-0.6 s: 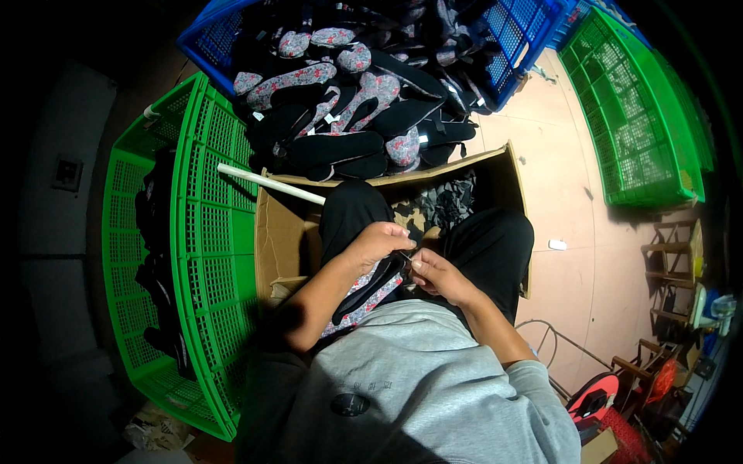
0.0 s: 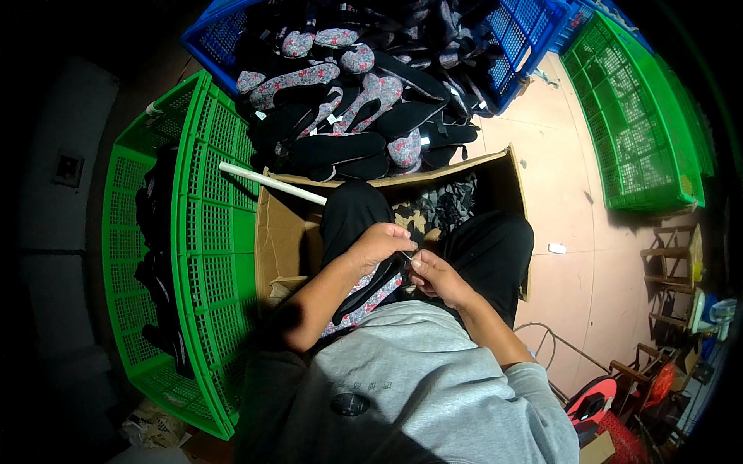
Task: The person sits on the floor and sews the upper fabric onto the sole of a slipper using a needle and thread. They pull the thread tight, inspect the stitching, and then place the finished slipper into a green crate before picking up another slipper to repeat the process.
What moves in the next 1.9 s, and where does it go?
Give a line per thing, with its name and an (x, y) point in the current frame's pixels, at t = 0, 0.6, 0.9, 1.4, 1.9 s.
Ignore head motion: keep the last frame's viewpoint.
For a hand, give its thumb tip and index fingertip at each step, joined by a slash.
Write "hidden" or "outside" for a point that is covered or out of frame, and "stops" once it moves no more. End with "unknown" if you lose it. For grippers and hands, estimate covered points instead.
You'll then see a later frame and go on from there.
small thin metal needle tool: (409, 258) (410, 258) (409, 258) (411, 259) (423, 252)
left hand: (413, 245)/(413, 244) (415, 246)/(413, 245) (415, 245)/(415, 245) (415, 244)/(416, 244) (412, 227)/(412, 229)
right hand: (414, 261)/(414, 271) (414, 262)/(416, 270) (415, 262)/(417, 271) (416, 261)/(419, 271) (429, 257)/(427, 266)

